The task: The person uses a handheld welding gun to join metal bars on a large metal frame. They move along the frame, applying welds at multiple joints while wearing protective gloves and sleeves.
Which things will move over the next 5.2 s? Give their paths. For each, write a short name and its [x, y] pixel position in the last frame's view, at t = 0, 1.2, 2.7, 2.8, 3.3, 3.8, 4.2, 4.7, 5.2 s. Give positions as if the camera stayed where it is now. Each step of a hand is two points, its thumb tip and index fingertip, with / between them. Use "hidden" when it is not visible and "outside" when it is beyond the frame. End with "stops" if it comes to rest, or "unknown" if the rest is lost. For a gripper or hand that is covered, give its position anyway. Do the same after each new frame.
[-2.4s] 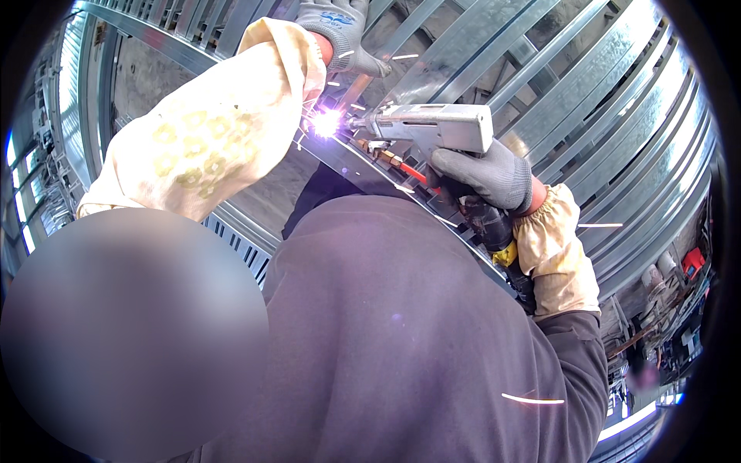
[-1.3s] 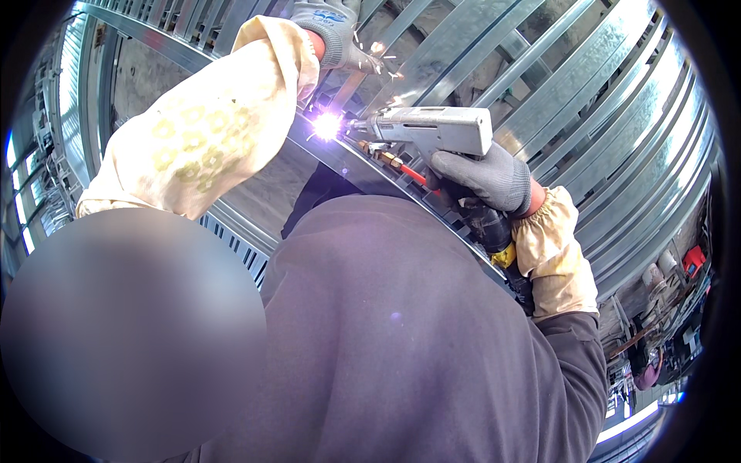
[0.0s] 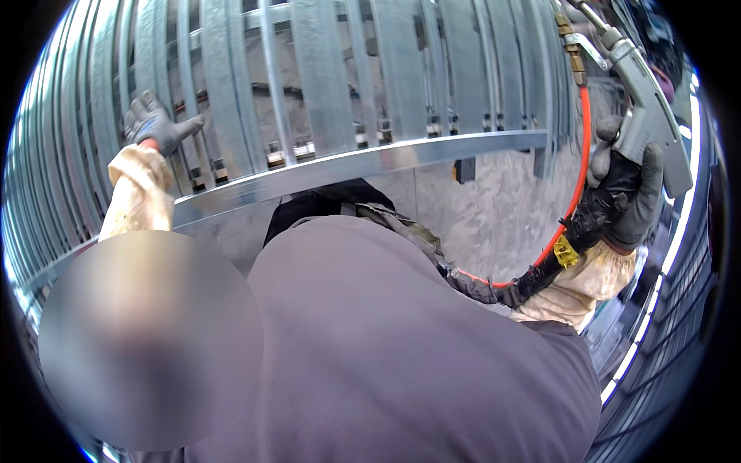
silver handheld welding gun: [644, 122] outside [259, 94] [258, 93] [255, 95] [257, 96] [261, 97] [265, 94] [269, 92]
left hand: [192, 124]/[140, 96] [235, 112]/[168, 99] [233, 132]/[181, 97] [232, 129]/[180, 94] [228, 136]/[182, 93] [225, 127]/[181, 91] unknown
right hand: [651, 135]/[605, 112] outside [269, 99]/[269, 115] [268, 99]/[267, 114] [265, 103]/[269, 115] [266, 103]/[267, 118] [272, 104]/[280, 117] [275, 102]/[285, 115] [279, 99]/[288, 113]

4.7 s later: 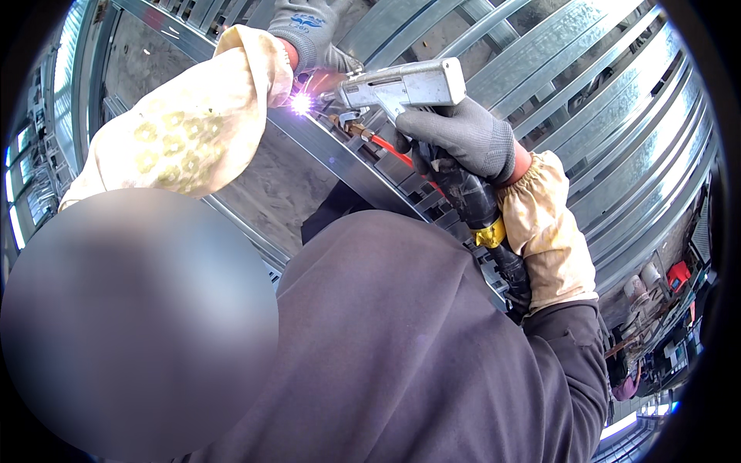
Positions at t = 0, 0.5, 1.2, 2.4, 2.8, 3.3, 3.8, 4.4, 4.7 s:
silver handheld welding gun: [401, 94] [405, 99] [411, 104] [421, 120] [426, 124] [431, 130] [435, 135] [466, 175] [460, 174]
right hand: [397, 117]/[393, 125] [403, 121]/[396, 130] [411, 130]/[400, 131] [420, 148]/[413, 148] [425, 153]/[420, 159] [431, 157]/[423, 161] [434, 162]/[422, 159] [467, 209]/[451, 177] [456, 208]/[444, 184]

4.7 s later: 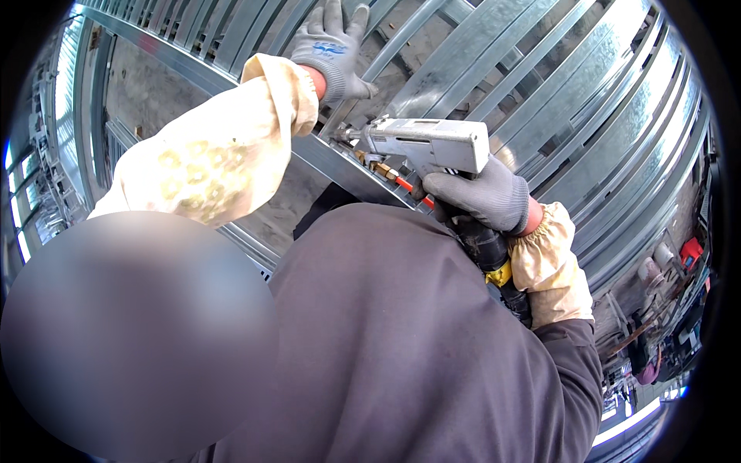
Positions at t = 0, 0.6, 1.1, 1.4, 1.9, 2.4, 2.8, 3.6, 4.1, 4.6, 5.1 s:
silver handheld welding gun: [427, 148] [416, 129] [417, 129] [418, 131] [422, 133] [425, 138] [427, 140] [458, 169] [582, 225] [551, 225] [608, 447]
left hand: [364, 83]/[361, 6] [362, 83]/[357, 4] [365, 83]/[362, 4] [365, 82]/[363, 3] [367, 84]/[366, 5] [365, 82]/[364, 3] [366, 81]/[364, 2] [363, 76]/[361, 1] [416, 93]/[407, 18] [427, 106]/[432, 26] [433, 96]/[446, 19]
right hand: [424, 181]/[415, 163] [418, 153]/[409, 156] [417, 152]/[412, 163] [420, 154]/[415, 169] [421, 158]/[412, 160] [424, 166]/[418, 169] [425, 163]/[420, 170] [458, 195]/[443, 179] [586, 252]/[567, 225] [553, 257]/[536, 224] outside/[603, 433]

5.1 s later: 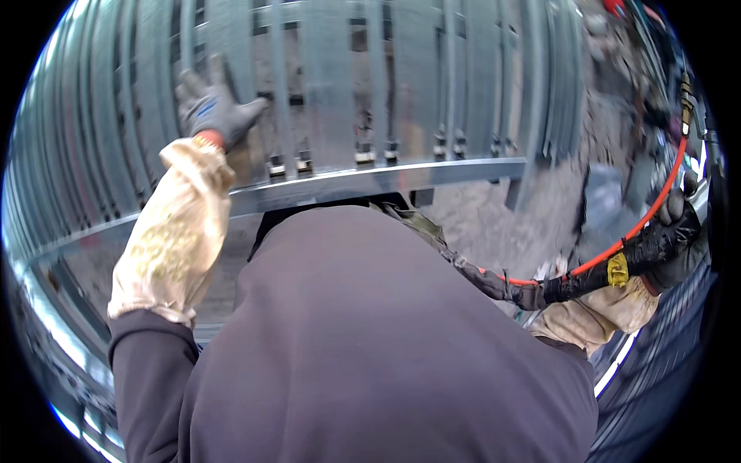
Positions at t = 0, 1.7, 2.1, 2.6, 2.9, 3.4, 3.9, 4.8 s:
silver handheld welding gun: [697, 174] hidden [472, 41] [273, 114] [262, 122] [258, 126] stops
left hand: [256, 102]/[213, 53] [233, 95]/[196, 60] [238, 104]/[199, 55] stops

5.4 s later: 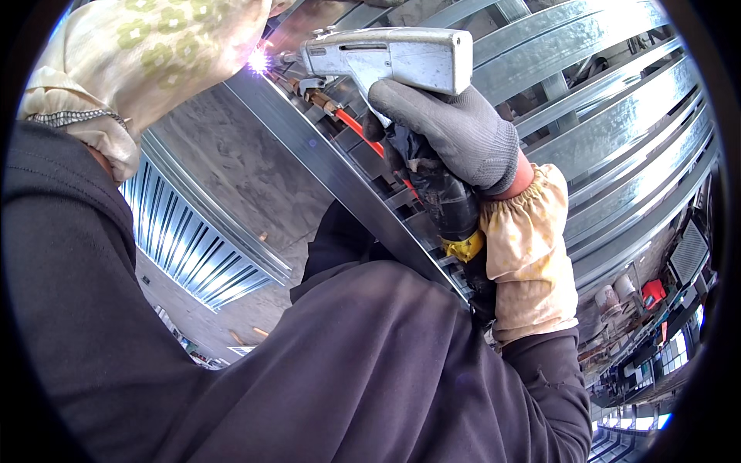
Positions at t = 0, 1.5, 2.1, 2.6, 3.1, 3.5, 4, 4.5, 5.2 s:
silver handheld welding gun: [383, 67] [396, 89] [403, 99] [408, 111] [414, 119] [419, 127] [439, 146] [486, 192] [440, 152]
left hand: outside outside outside outside outside outside outside [411, 53]/outside [408, 51]/outside
right hand: [378, 108]/[359, 88] [388, 127]/[373, 112] [400, 142]/[378, 115] [399, 140]/[387, 122] [405, 148]/[394, 136] [411, 161]/[398, 144] [429, 179]/[416, 172] [477, 219]/[456, 204] [437, 177]/[415, 169]

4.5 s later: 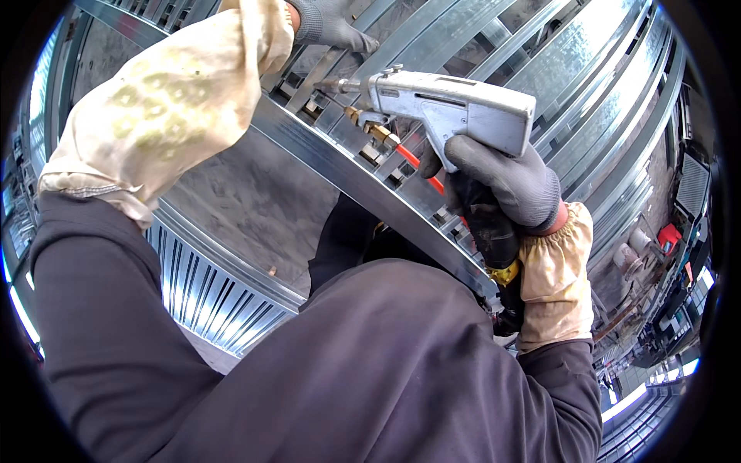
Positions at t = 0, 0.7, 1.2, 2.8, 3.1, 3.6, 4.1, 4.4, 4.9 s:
silver handheld welding gun: [449, 117] [403, 103] [401, 103] [414, 117] [421, 128] [683, 319] [600, 459] [601, 457] [583, 274]
right hand: [447, 138]/[429, 141] [404, 120]/[387, 128] [401, 121]/[389, 129] [413, 141]/[399, 139] [425, 154]/[410, 156] [663, 367]/[662, 314] [585, 461]/[601, 437] [598, 462]/[618, 440] [592, 302]/[574, 267]

